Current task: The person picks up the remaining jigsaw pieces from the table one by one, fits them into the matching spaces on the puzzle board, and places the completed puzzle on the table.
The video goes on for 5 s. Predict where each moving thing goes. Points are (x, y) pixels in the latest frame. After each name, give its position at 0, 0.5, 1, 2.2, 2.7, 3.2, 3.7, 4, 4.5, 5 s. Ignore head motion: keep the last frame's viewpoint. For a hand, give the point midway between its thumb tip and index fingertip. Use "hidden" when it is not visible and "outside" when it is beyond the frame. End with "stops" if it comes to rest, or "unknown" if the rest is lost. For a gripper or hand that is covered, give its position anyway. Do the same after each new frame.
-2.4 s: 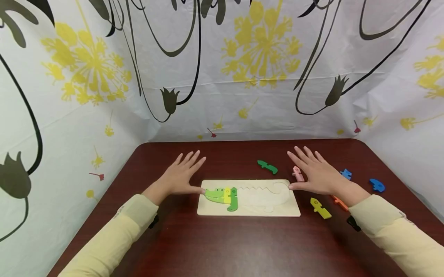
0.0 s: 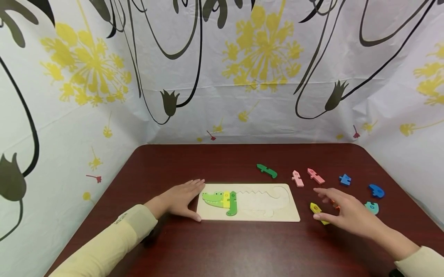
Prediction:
yellow puzzle piece: (319, 213) (319, 213) (319, 213) (320, 215) (320, 214) (322, 211) (317, 204) (310, 198) (294, 192) (278, 189)
right hand: (318, 204) (322, 211) (326, 219) (324, 220) (325, 220) (328, 217) (322, 209) (315, 203) (298, 197) (283, 194)

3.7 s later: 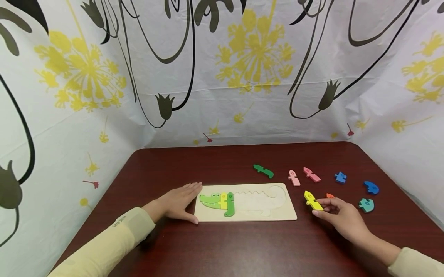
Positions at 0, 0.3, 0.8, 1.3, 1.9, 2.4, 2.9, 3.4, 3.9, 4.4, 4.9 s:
yellow puzzle piece: (313, 202) (306, 196) (289, 190) (275, 188) (259, 190) (248, 192) (242, 194) (239, 197) stops
right hand: (319, 207) (311, 201) (294, 195) (279, 194) (262, 196) (252, 198) (247, 200) (243, 204) (241, 205) stops

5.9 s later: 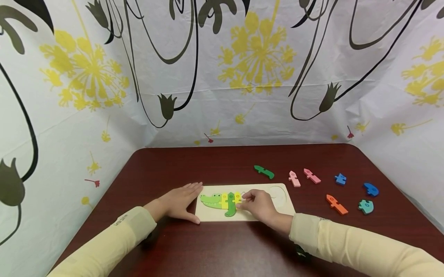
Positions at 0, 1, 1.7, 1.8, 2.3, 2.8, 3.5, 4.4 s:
right hand: (243, 204) (257, 197) (276, 191) (279, 191) (295, 194) (315, 196) (338, 201) (346, 208)

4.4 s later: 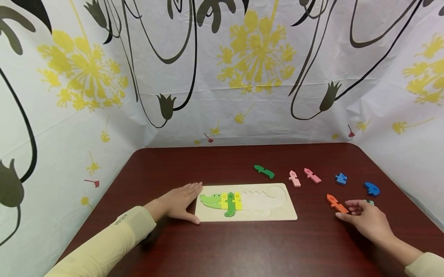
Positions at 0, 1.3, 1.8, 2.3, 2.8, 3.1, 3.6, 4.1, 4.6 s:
orange puzzle piece: (337, 204) (337, 205) (338, 205) (337, 203) (333, 198) (325, 195) (310, 193) (299, 191) (288, 190)
right hand: (346, 208) (344, 209) (343, 209) (342, 207) (337, 203) (329, 200) (314, 197) (302, 196) (292, 195)

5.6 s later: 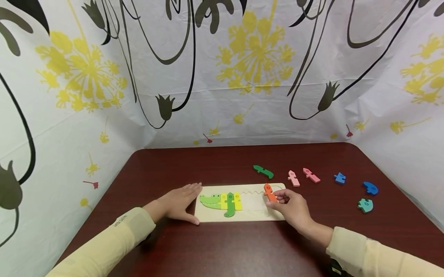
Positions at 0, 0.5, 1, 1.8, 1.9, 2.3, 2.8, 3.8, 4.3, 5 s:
orange puzzle piece: (271, 194) (262, 195) (254, 196) (246, 199) stops
right hand: (274, 200) (266, 202) (258, 204) (249, 206) stops

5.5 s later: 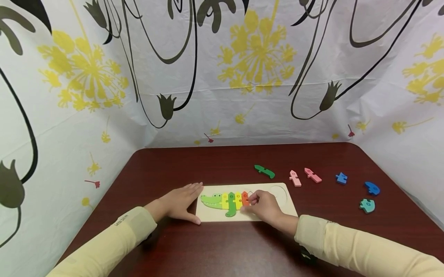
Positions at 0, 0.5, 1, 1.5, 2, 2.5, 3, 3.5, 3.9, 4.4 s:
right hand: (249, 206) (253, 202) (259, 194) (271, 185) (287, 177) (299, 173) (301, 179) (302, 181) stops

